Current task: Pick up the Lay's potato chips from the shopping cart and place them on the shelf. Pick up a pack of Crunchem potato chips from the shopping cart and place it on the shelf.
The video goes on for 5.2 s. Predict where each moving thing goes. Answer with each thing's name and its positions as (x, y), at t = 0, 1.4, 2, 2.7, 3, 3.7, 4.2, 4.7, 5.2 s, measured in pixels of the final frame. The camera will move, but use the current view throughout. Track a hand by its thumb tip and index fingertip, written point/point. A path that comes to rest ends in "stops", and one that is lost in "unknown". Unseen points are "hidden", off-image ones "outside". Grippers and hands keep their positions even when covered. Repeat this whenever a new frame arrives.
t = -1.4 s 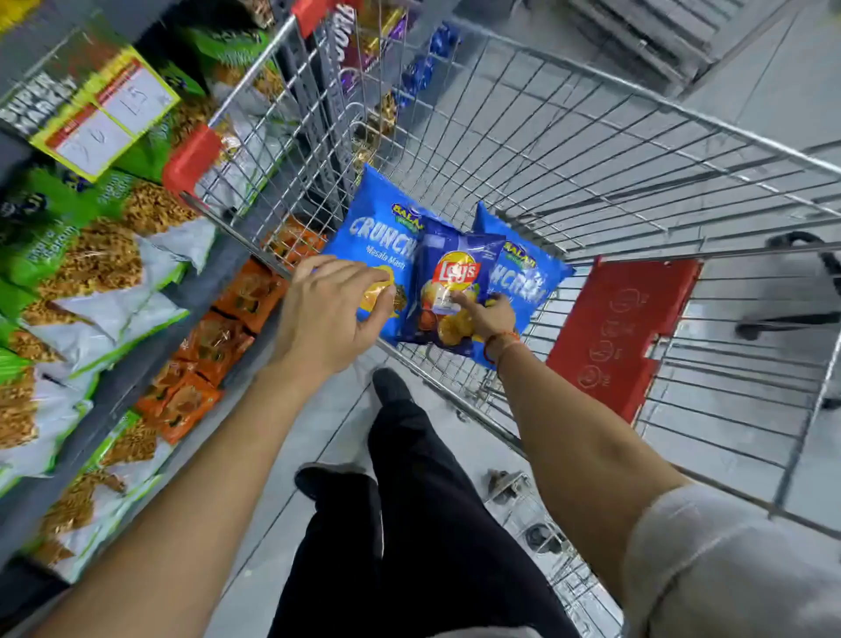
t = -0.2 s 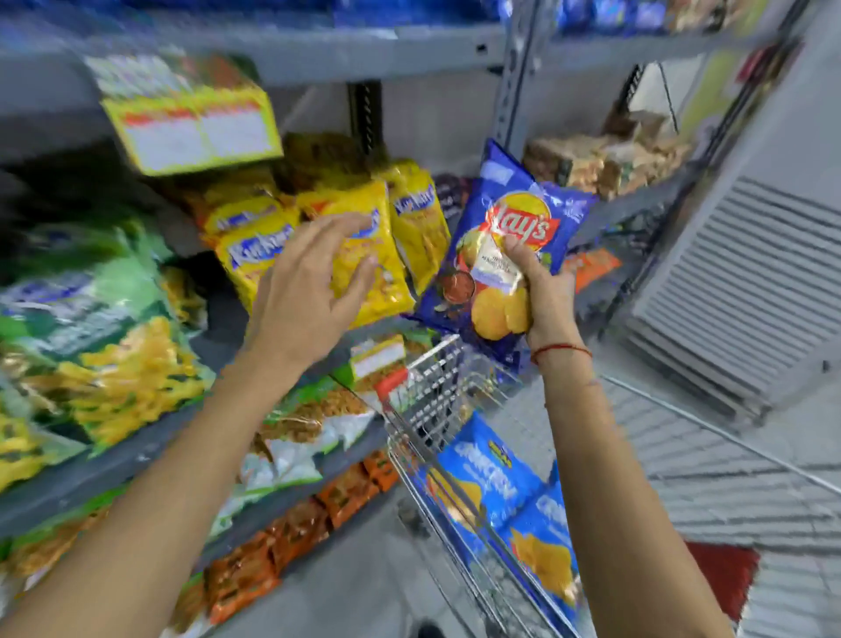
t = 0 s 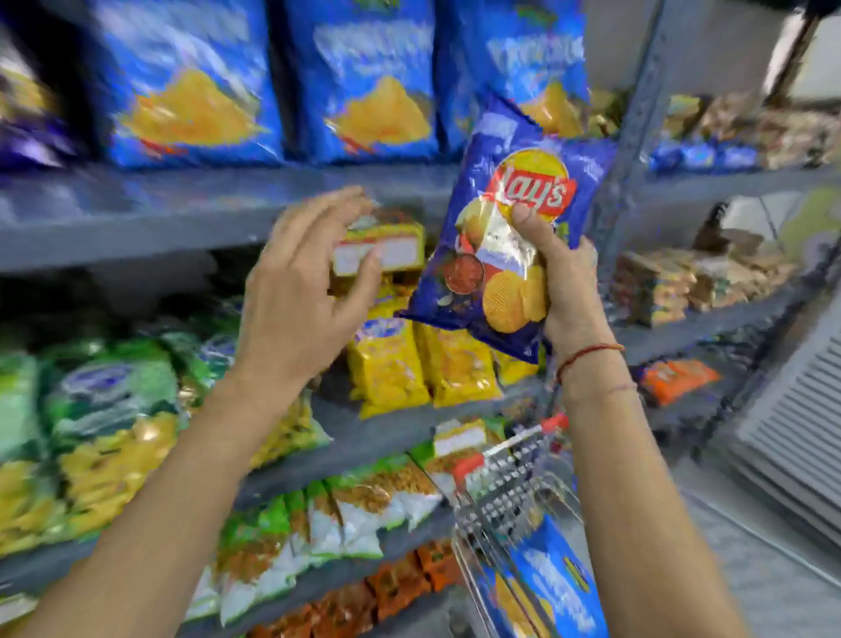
dark blue Lay's chips bag: (509, 232) outside outside stops
blue Crunchem chips bag: (547, 592) (547, 592) (547, 592) (547, 592) (547, 592) (549, 582) (618, 491) (669, 229) outside
left hand: (369, 245)/(363, 204) outside (142, 264)/(134, 231) (557, 506)/(548, 491) (547, 513)/(531, 508) (552, 550)/(511, 555) (605, 457)/(578, 469) (614, 221)/(610, 225) (448, 46)/(427, 13)
right hand: (506, 219)/(509, 216) outside (224, 111)/(258, 116) (608, 557)/(624, 580) (571, 606)/(572, 626) (554, 581)/(567, 607) (628, 496)/(645, 508) (674, 264)/(708, 243) (515, 51)/(543, 15)

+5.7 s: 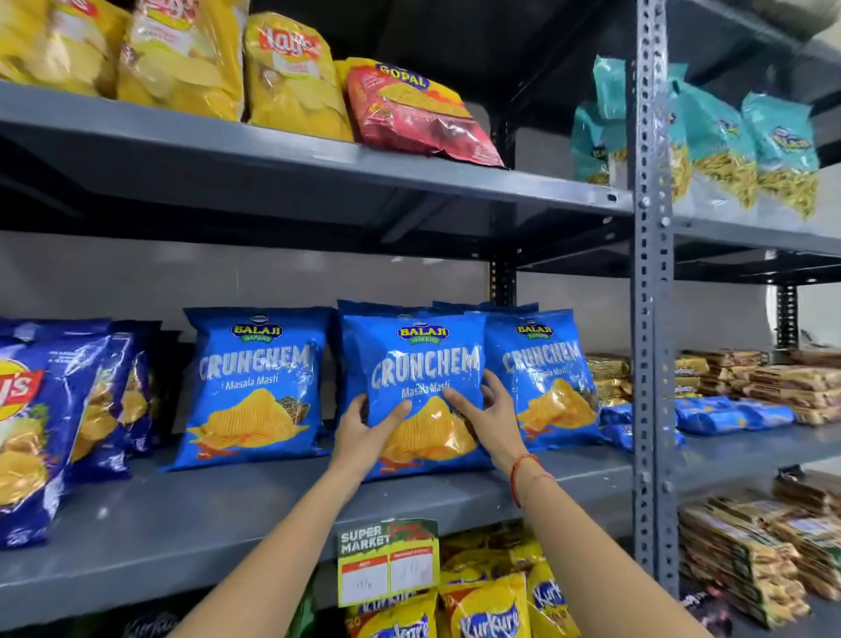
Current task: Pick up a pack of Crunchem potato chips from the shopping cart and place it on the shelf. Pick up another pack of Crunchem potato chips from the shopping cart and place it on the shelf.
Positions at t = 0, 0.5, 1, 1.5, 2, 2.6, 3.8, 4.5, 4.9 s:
blue Crunchem chips bag: outside outside outside outside outside outside (361, 380) (256, 409) (257, 412)
left hand: (416, 398)/(384, 391) (407, 394)/(366, 368) (616, 615)/(601, 581) outside outside outside (304, 395)/(292, 389) (209, 414)/(200, 416) (71, 491)/(56, 437)
right hand: (446, 396)/(459, 378) (468, 387)/(493, 372) (726, 614)/(743, 612) unknown

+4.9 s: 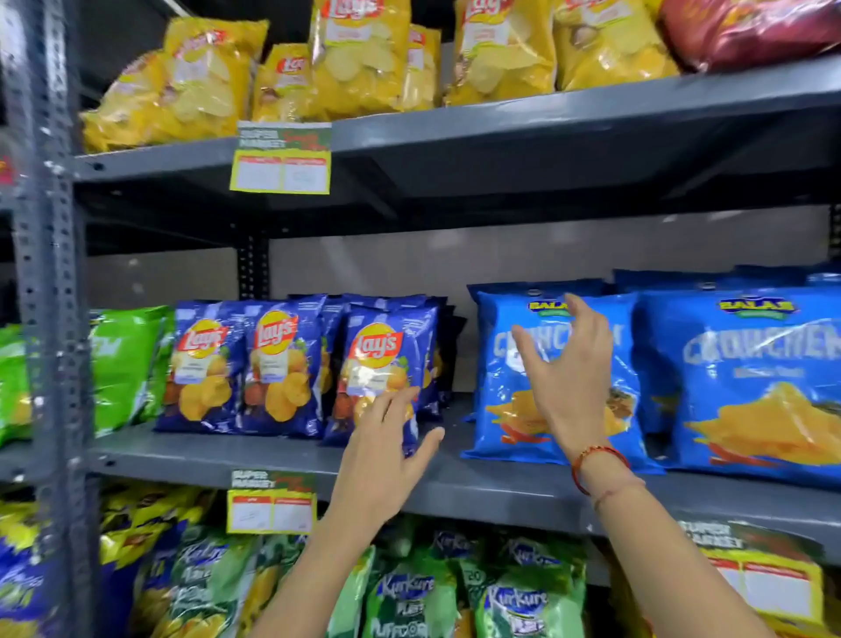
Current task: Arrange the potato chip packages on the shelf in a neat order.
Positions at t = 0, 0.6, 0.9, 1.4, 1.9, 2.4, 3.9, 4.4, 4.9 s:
blue Crunchem chips bag: (555, 379) (555, 379) (555, 379) (555, 379) (555, 379) (552, 375) (535, 369) stops
left hand: (442, 424)/(422, 382) (349, 455)/(340, 463) (347, 457)/(341, 459) (346, 459)/(340, 460) (348, 446)/(339, 440) (505, 353)/(479, 345) (671, 325)/(630, 301) (750, 364)/(711, 387) (732, 377)/(715, 378)
right hand: (518, 328)/(566, 299) (353, 397)/(393, 378) (354, 400)/(382, 378) (349, 396)/(396, 382) (448, 355)/(466, 355) (590, 352)/(633, 345) (775, 301)/(826, 285) (797, 382)/(822, 377) (780, 381)/(788, 360)

